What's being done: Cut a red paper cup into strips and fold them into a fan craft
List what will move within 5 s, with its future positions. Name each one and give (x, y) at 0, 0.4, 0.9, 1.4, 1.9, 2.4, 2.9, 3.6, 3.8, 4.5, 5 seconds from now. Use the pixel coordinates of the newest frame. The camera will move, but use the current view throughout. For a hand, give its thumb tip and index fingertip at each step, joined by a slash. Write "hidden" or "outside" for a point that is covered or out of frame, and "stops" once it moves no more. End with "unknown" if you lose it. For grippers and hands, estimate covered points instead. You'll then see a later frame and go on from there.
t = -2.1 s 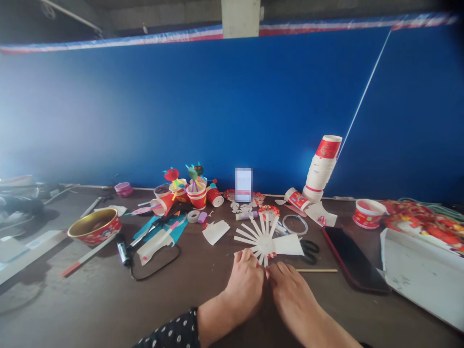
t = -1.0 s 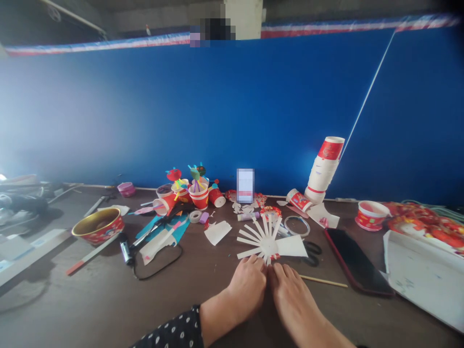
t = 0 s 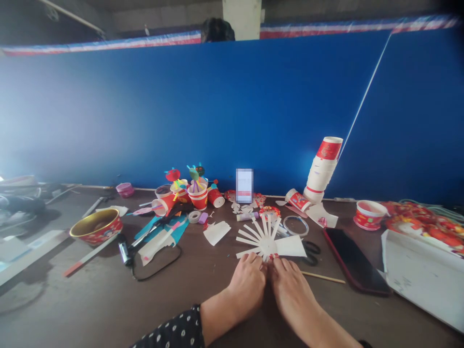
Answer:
thin wooden stick: (304, 274) (306, 275) (306, 274) (314, 277) (315, 281) (311, 277) (311, 276) (315, 274) (307, 269) (307, 270) (304, 277)
left hand: (264, 276)/(265, 274) (265, 275)/(265, 274) (264, 274)/(266, 270) (266, 272)/(270, 263) (266, 272)/(270, 262) (267, 273)/(270, 261) (264, 274)/(271, 259) (264, 275)/(272, 257) (265, 278)/(273, 255) (265, 280)/(272, 256) (257, 271)/(269, 253)
right hand: (277, 273)/(268, 266) (277, 274)/(266, 268) (275, 271)/(267, 262) (282, 272)/(271, 262) (283, 275)/(271, 260) (282, 274)/(270, 260) (279, 271)/(269, 260) (281, 264)/(271, 258) (285, 259)/(280, 264) (295, 259)/(288, 266) (291, 269)/(281, 274)

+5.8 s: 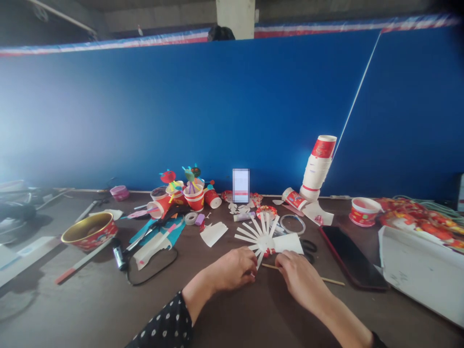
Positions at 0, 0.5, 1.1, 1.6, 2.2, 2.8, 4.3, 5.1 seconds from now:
paper cup cut into a fan of strips: (265, 243) (261, 239) (259, 237) (259, 239) (261, 237) (260, 238) (256, 237) (256, 238)
thin wooden stick: (303, 275) (298, 270) (294, 269) (296, 271) (298, 275) (295, 276) (294, 271) (300, 272)
left hand: (257, 280)/(257, 280) (264, 275)/(262, 272) (262, 281)/(263, 271) (263, 282)/(262, 271) (263, 284)/(265, 262) (264, 280)/(263, 270) (261, 268)/(259, 272) (262, 273)/(261, 274)
right hand: (286, 264)/(280, 272) (280, 263)/(276, 270) (278, 265)/(277, 272) (278, 265)/(275, 271) (276, 268)/(272, 274) (274, 269)/(273, 275) (269, 271)/(264, 273) (268, 270)/(264, 274)

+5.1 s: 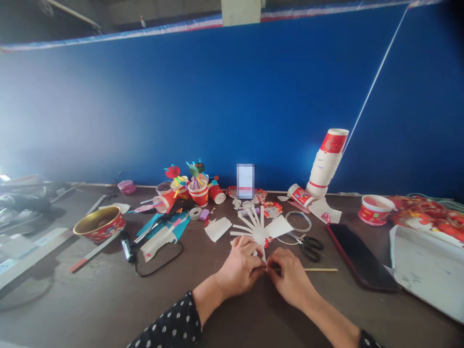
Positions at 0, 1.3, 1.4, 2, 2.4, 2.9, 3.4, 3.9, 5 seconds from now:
paper cup cut into a fan of strips: (260, 234) (260, 234) (260, 234) (261, 235) (260, 234) (263, 234) (264, 235) (265, 235) (270, 238)
left hand: (266, 269)/(265, 270) (261, 262)/(263, 268) (262, 264)/(262, 270) (261, 263)/(262, 269) (263, 263)/(262, 270) (262, 267)/(262, 268) (262, 264)/(261, 266) (263, 267)/(263, 267) (262, 265)/(265, 260)
right hand: (272, 266)/(269, 270) (271, 269)/(269, 279) (273, 270)/(270, 281) (273, 273)/(267, 279) (272, 272)/(266, 277) (274, 269)/(266, 266) (273, 274)/(267, 272) (272, 269)/(266, 269) (279, 266)/(269, 257)

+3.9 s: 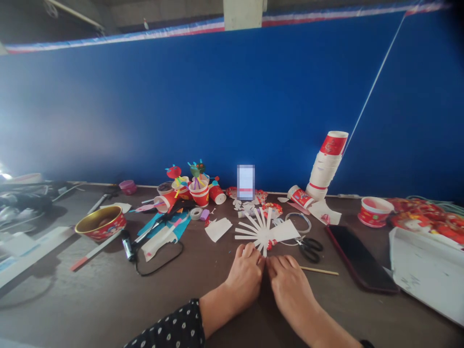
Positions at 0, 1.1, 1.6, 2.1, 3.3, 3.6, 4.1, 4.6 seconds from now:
thin wooden stick: (303, 268) (308, 273) (304, 264) (304, 263) (307, 259) (301, 257) (301, 257) (308, 256)
left hand: (263, 268)/(263, 267) (262, 265)/(265, 261) (262, 262)/(267, 259) (263, 265)/(268, 256) (259, 266)/(271, 249) (262, 260)/(270, 251) (270, 245)/(267, 252) (269, 245)/(270, 249)
right hand: (272, 270)/(266, 270) (278, 266)/(269, 258) (279, 267)/(269, 259) (278, 263)/(270, 255) (280, 261)/(269, 251) (285, 252)/(280, 255) (283, 248)/(281, 255) (294, 249)/(288, 256)

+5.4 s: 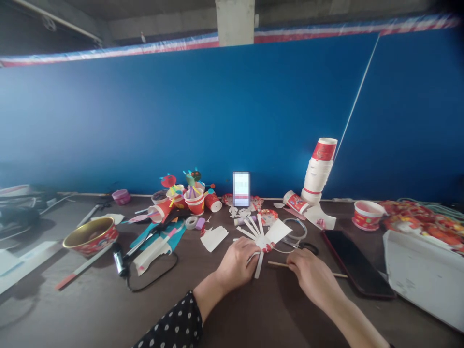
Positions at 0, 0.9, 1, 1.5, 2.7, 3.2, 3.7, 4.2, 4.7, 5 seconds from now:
thin wooden stick: (307, 270) (298, 278) (299, 281) (302, 285) (305, 286) (306, 286) (310, 287) (310, 288) (311, 287) (310, 284)
left hand: (257, 257)/(263, 255) (270, 287)/(267, 279) (268, 287)/(266, 277) (267, 285)/(266, 287) (266, 282)/(268, 284) (263, 280)/(266, 285) (263, 279)/(265, 285) (264, 280)/(265, 286) (254, 280)/(263, 282) (255, 281)/(264, 282)
right hand: (294, 261)/(290, 270) (284, 272)/(281, 282) (285, 274)/(282, 284) (289, 278)/(285, 288) (277, 281)/(272, 287) (279, 281)/(277, 295) (279, 287)/(271, 294) (278, 289)/(269, 294) (276, 284)/(270, 293) (275, 282)/(269, 289)

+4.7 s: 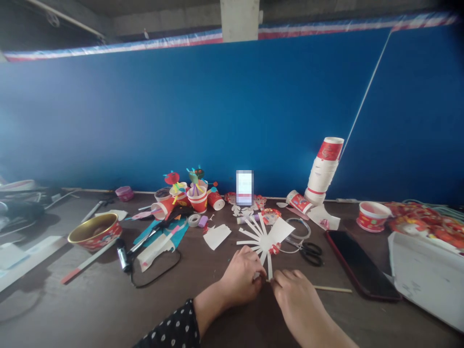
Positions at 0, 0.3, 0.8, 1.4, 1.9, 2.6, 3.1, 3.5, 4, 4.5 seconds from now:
thin wooden stick: (315, 287) (314, 284) (309, 282) (310, 281) (316, 282) (308, 278) (309, 276) (310, 274) stops
left hand: (257, 279)/(266, 281) (258, 279)/(268, 281) (255, 277)/(267, 278) (264, 277)/(267, 281) (267, 272)/(264, 280) (254, 277)/(264, 278) (259, 280)/(266, 280) (266, 275)/(265, 278) stops
right hand: (279, 283)/(273, 292) (279, 282)/(272, 289) (275, 285)/(270, 289) (275, 281)/(270, 287) (287, 284)/(272, 278) (279, 284)/(272, 289) (279, 278)/(272, 282) (278, 276)/(270, 277) (283, 280)/(269, 273) (279, 277)/(269, 272)

